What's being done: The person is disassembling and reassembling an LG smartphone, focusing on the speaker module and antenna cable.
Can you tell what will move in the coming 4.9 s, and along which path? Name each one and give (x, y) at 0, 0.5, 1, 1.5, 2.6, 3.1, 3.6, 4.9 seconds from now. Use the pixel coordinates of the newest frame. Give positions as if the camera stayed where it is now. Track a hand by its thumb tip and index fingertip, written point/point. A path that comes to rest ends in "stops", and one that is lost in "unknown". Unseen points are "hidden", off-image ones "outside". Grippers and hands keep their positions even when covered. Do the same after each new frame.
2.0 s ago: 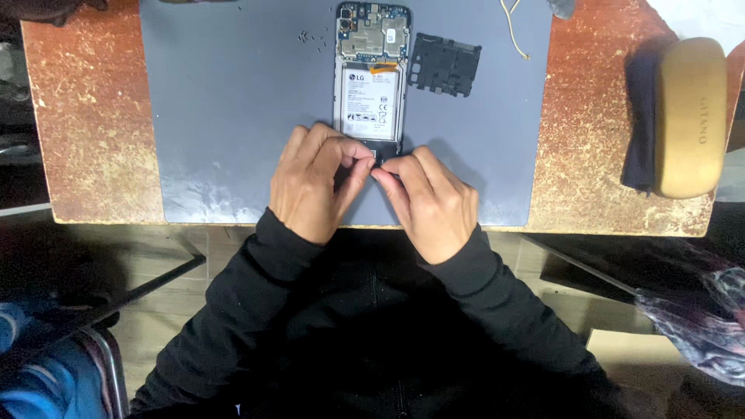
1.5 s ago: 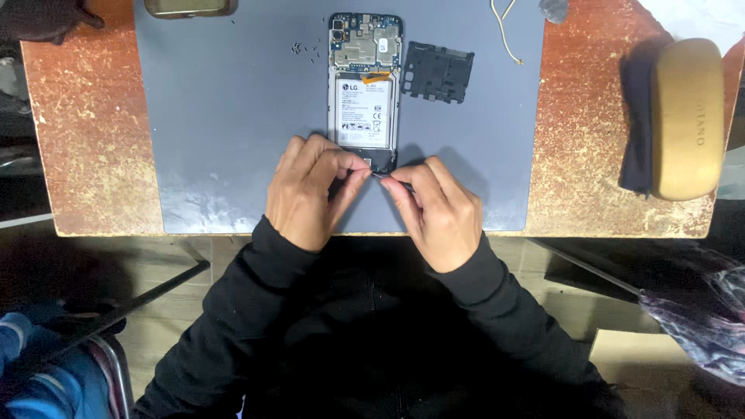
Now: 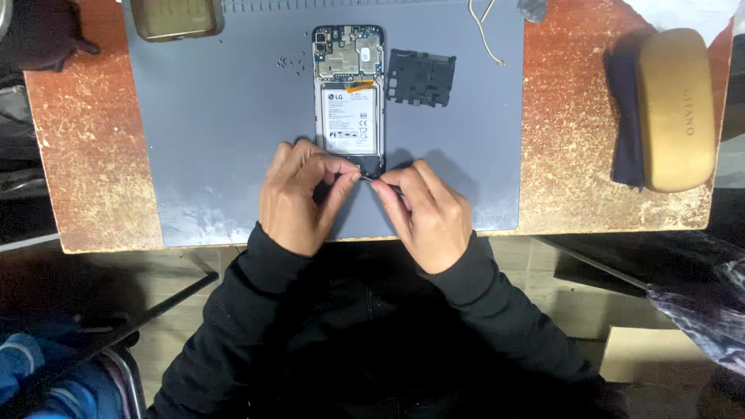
left hand: (356, 171)/(350, 173) (356, 171)/(348, 173) (354, 171)/(349, 175) (354, 173)/(348, 174) (337, 173)/(338, 174) (342, 178)/(341, 173) stops

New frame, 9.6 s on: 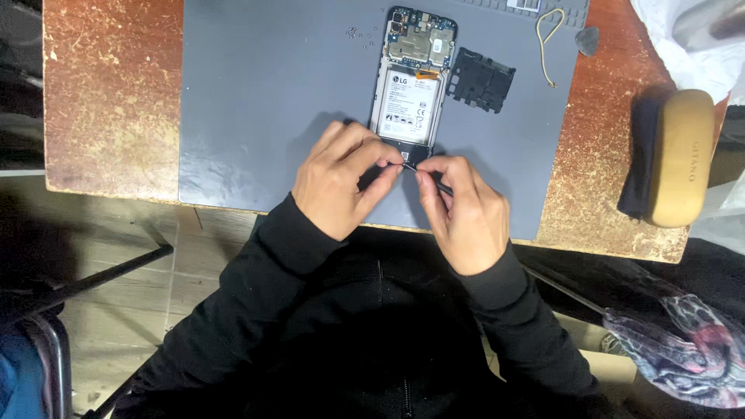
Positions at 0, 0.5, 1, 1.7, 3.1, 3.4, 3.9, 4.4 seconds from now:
small black precision screwdriver: (433, 179) (425, 173) (411, 169) (406, 166) hidden hidden hidden hidden
left hand: (395, 164)/(396, 164) (393, 163)/(392, 164) (389, 161)/(389, 165) (379, 158)/(383, 161) (344, 150)/(339, 148) (331, 104)/(322, 93) (357, 55)/(351, 49) (348, 41)/(348, 53)

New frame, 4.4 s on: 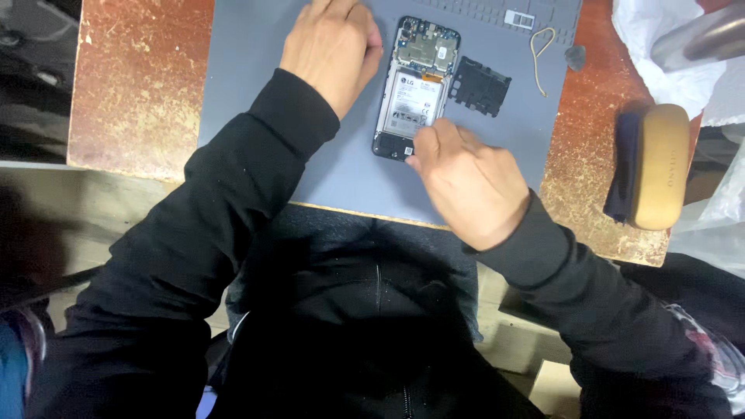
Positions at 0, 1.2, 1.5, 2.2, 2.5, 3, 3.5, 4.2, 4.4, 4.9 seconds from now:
left hand: (361, 41)/(362, 51) (417, 156)/(413, 147) (417, 145)/(421, 155) (422, 143)/(425, 156) (425, 145)/(428, 158) (424, 144)/(426, 161) (422, 147)/(426, 162) (427, 147)/(430, 159) (427, 148)/(428, 160) (422, 146)/(422, 160)
right hand: (416, 157)/(437, 159) (471, 175)/(468, 170) (468, 178)/(465, 172) stops

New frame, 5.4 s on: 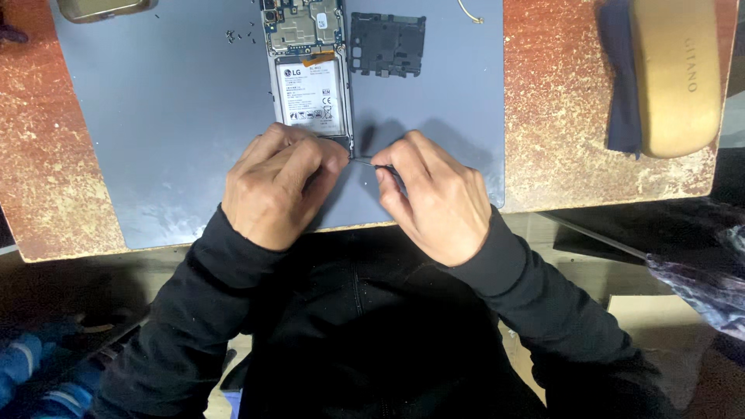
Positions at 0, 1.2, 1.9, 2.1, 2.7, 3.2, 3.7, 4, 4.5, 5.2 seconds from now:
small black precision screwdriver: (378, 166) (378, 168) (377, 168) (377, 166) (398, 167) (404, 167) (403, 164) (395, 155) (384, 152) (385, 151)
left hand: (327, 150)/(323, 166) (331, 151)/(323, 168) (330, 149)/(319, 169) (330, 151)/(319, 168) (331, 164)/(321, 177) (357, 143)/(348, 150) (326, 135)/(318, 136) (338, 135)/(329, 132) stops
right hand: (383, 169)/(384, 169) (389, 168)/(381, 165) (383, 169)/(379, 165) (384, 167)/(379, 164) (401, 166)/(391, 164) (407, 167)/(399, 164) (406, 166)/(397, 164) (399, 157)/(387, 152) (389, 155)/(378, 148) (388, 154)/(378, 147)

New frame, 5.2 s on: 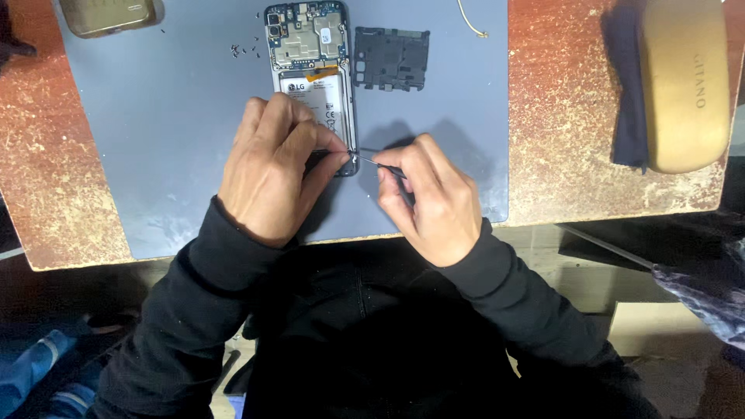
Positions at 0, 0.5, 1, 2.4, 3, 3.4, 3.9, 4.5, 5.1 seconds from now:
small black precision screwdriver: (387, 168) (383, 167) (383, 165) (386, 167) (392, 163) (399, 145) (367, 152) (363, 154) (356, 147)
left hand: (342, 147)/(331, 143) (343, 144)/(331, 143) (347, 146)/(329, 145) (346, 143)/(338, 143) (349, 146)/(338, 143) (340, 170)/(329, 158) (338, 207)/(337, 175) (335, 205)/(336, 175) (333, 209)/(333, 180)
right hand: (390, 171)/(379, 164) (388, 167)/(382, 166) (388, 168)/(381, 162) (389, 172)/(382, 166) (394, 167)/(383, 160) (398, 147)/(388, 142) (376, 151)/(360, 154) (367, 148)/(359, 152) (378, 149)/(363, 142)

